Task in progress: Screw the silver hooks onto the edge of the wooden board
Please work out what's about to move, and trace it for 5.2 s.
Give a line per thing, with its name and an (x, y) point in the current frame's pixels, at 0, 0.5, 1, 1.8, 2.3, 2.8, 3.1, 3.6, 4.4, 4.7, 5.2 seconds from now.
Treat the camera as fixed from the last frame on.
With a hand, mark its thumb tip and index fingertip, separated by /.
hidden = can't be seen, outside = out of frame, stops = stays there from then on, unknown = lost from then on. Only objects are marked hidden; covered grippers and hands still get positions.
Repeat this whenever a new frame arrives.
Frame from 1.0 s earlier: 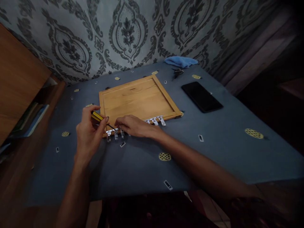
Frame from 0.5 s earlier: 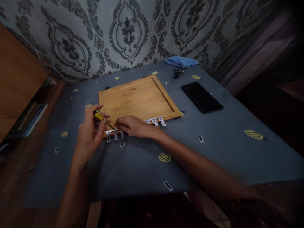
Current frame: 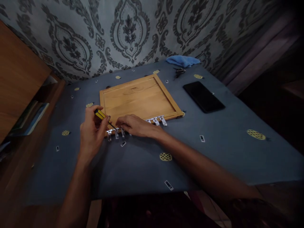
yellow and black screwdriver: (105, 118) (98, 118) (102, 120) (104, 120) (104, 120) (104, 119) (102, 119) (101, 119) (103, 121) (106, 120) (98, 119)
left hand: (109, 118)/(102, 109) (102, 113)/(92, 107) (107, 117)/(99, 109) (108, 118)/(101, 109) (107, 117)/(102, 108) (106, 118)/(101, 105) (105, 118)/(99, 106) (103, 117)/(95, 106) (106, 120)/(101, 109) (108, 119)/(105, 108) (99, 115)/(92, 104)

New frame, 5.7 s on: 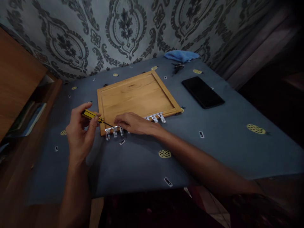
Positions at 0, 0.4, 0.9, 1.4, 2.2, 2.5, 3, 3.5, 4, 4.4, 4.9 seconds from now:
yellow and black screwdriver: (97, 118) (100, 119) (101, 119) (91, 117) (89, 120) (90, 121) (93, 120) (95, 119) (90, 119) stops
left hand: (98, 116)/(91, 104) (102, 117)/(96, 106) (103, 116)/(98, 107) (91, 113)/(82, 104) (91, 117)/(84, 107) (91, 118)/(86, 108) (94, 118)/(91, 106) (96, 117)/(93, 107) (91, 116)/(85, 104) (90, 116)/(85, 106) (93, 118)/(89, 107)
right hand: (119, 123)/(114, 126) (119, 124)/(114, 127) (120, 124)/(114, 127) (120, 124)/(114, 126) (116, 124)/(110, 125) (114, 124)/(108, 125) (112, 125)/(106, 127) (112, 126)/(107, 127) (112, 126)/(108, 128) stops

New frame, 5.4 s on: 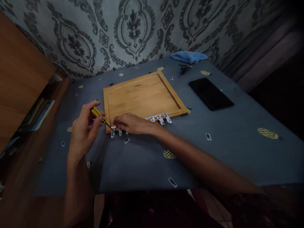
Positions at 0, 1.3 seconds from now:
left hand: (103, 116)/(101, 104) (103, 111)/(94, 105)
right hand: (118, 125)/(113, 127) (121, 117)/(114, 118)

